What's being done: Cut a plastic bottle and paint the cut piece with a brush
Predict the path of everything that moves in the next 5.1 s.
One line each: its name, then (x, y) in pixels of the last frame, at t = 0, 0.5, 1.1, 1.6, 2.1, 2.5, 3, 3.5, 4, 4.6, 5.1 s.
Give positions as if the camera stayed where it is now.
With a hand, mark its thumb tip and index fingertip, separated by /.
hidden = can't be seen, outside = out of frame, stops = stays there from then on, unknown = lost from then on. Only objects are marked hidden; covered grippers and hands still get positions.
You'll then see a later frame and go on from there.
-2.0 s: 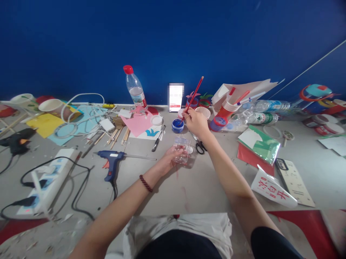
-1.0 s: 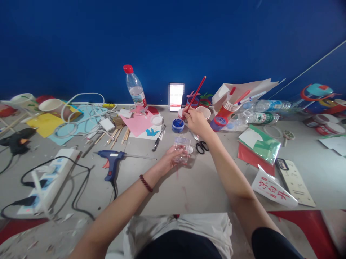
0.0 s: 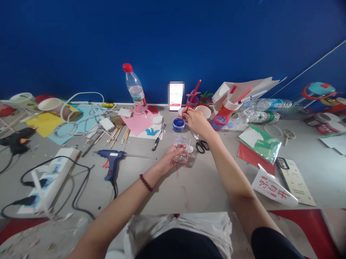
long red paintbrush: (191, 101) (195, 100) (224, 94) (228, 132) (227, 140) (230, 140) (228, 143) (230, 142) (226, 146) (231, 144) (227, 147)
right hand: (185, 113)/(181, 121) (188, 112)/(185, 119) (208, 96)/(205, 99) (213, 133)/(214, 131) (208, 139)/(208, 138) (211, 138)/(212, 138) (207, 142)/(207, 141) (211, 140)/(212, 139) (206, 143)/(206, 143) (211, 141)/(212, 140) (206, 143)/(206, 143)

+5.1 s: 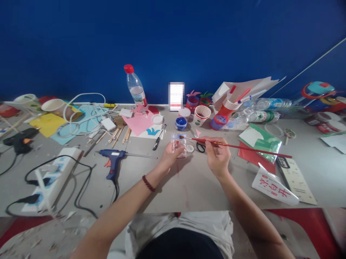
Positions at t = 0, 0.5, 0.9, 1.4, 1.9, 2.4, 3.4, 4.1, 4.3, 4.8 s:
long red paintbrush: (227, 145) (230, 144) (229, 147) (235, 145) (229, 148) (235, 144) (227, 144) (226, 142) (228, 142) (227, 147)
right hand: (207, 142)/(206, 142) (211, 142)/(211, 141) (206, 144)/(206, 142) (212, 141)/(213, 140) (205, 145)/(205, 144) (212, 140)/(212, 139) (210, 141)/(209, 141) (210, 140)/(209, 139) (212, 139)/(211, 139) (208, 144)/(208, 143)

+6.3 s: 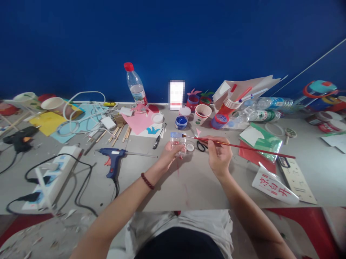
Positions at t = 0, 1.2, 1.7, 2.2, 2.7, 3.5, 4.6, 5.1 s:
right hand: (209, 141)/(209, 140) (210, 139)/(211, 139) (209, 139)/(209, 139) (212, 139)/(211, 138) (208, 141)/(207, 140) (212, 141)/(211, 140) (216, 139)/(215, 138) (211, 139)/(210, 139)

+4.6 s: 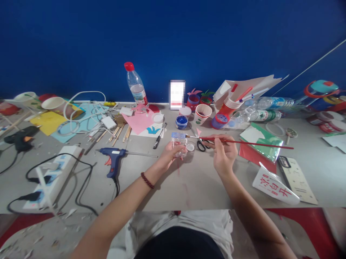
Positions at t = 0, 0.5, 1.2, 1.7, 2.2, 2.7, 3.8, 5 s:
long red paintbrush: (231, 141) (228, 141) (237, 141) (246, 119) (201, 99) (198, 103) (198, 100) (193, 103)
right hand: (217, 139)/(216, 138) (211, 139)/(210, 139) (221, 137)/(221, 136) (221, 119)/(218, 117) (189, 107)/(187, 112) (188, 111)/(186, 116) (187, 110)/(186, 115) (183, 111)/(182, 114)

